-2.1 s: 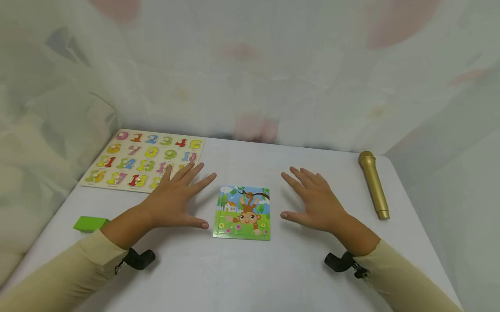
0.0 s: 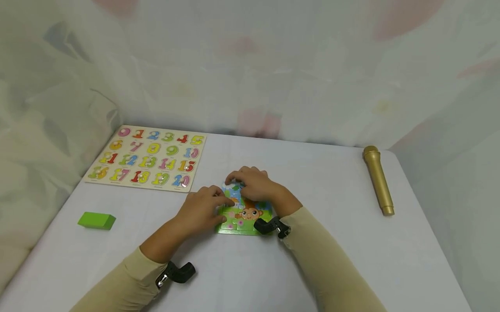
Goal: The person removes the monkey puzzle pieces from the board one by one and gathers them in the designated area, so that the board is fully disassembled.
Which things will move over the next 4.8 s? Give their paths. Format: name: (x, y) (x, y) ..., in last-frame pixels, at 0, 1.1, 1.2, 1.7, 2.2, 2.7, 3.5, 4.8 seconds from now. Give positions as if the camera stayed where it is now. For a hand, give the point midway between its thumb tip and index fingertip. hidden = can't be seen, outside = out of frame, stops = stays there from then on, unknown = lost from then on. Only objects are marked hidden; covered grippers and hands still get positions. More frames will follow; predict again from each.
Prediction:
puzzle piece with cloud and leaves: (233, 192) (233, 191) (233, 192) (234, 191) (235, 188) (247, 183) (279, 191) (283, 192)
right hand: (230, 188) (229, 191) (229, 191) (228, 190) (227, 183) (242, 178) (274, 186) (276, 188)

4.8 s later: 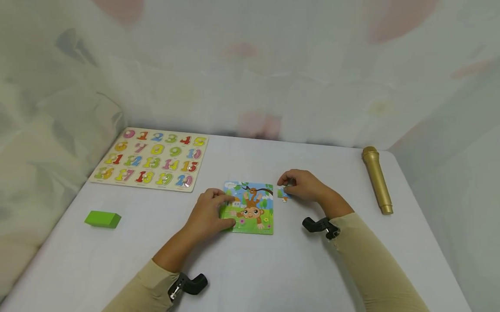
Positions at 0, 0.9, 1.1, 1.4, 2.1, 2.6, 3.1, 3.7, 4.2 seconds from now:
left hand: (229, 211) (240, 213) stops
right hand: (277, 188) (263, 180) (257, 181) (245, 183) (240, 192) stops

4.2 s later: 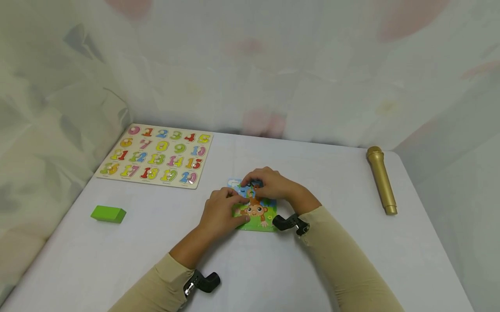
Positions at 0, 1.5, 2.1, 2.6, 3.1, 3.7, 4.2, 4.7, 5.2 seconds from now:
puzzle piece with monkey tail: (250, 189) (258, 185) (278, 184) (292, 185) (301, 188) (305, 190) stops
right hand: (243, 190) (252, 182) (269, 182) (285, 184) (296, 187) stops

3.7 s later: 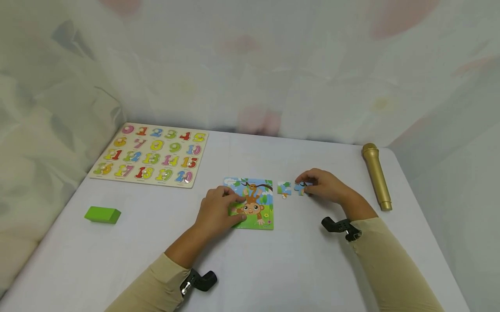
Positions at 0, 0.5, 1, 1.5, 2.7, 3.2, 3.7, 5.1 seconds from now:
left hand: (239, 209) (239, 209) (240, 209) (240, 209) (254, 207) stops
right hand: (296, 186) (296, 187) (296, 187) (296, 186) (276, 179) (265, 181) (255, 186) (254, 195)

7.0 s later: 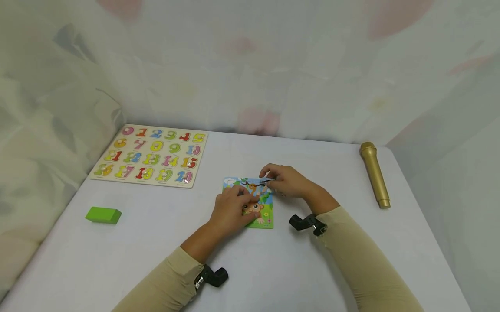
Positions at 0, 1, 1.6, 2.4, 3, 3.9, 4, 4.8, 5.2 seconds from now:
puzzle piece with dark branch: (264, 185) (306, 185) (323, 189) (326, 191) (326, 191) hidden hidden (325, 192) (325, 192)
left hand: (255, 207) (254, 207) (254, 207) (254, 207) (254, 208) (220, 209) stops
right hand: (259, 181) (299, 180) (316, 185) (318, 187) (318, 183) (280, 181) (273, 181) (226, 192) (230, 196)

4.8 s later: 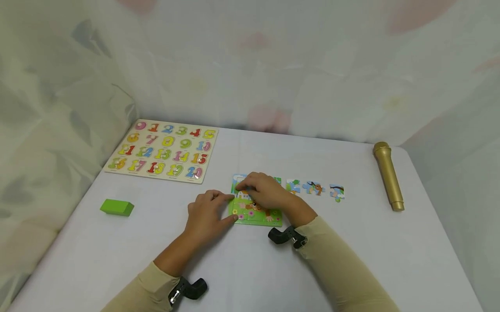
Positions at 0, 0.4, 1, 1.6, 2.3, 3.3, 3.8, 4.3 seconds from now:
puzzle piece with house and grass: (241, 198) (241, 198) (242, 197) (241, 197) (242, 197) (245, 193) (265, 193) (286, 197)
right hand: (235, 189) (239, 192) (240, 196) (238, 195) (238, 195) (239, 187) (259, 186) (278, 192)

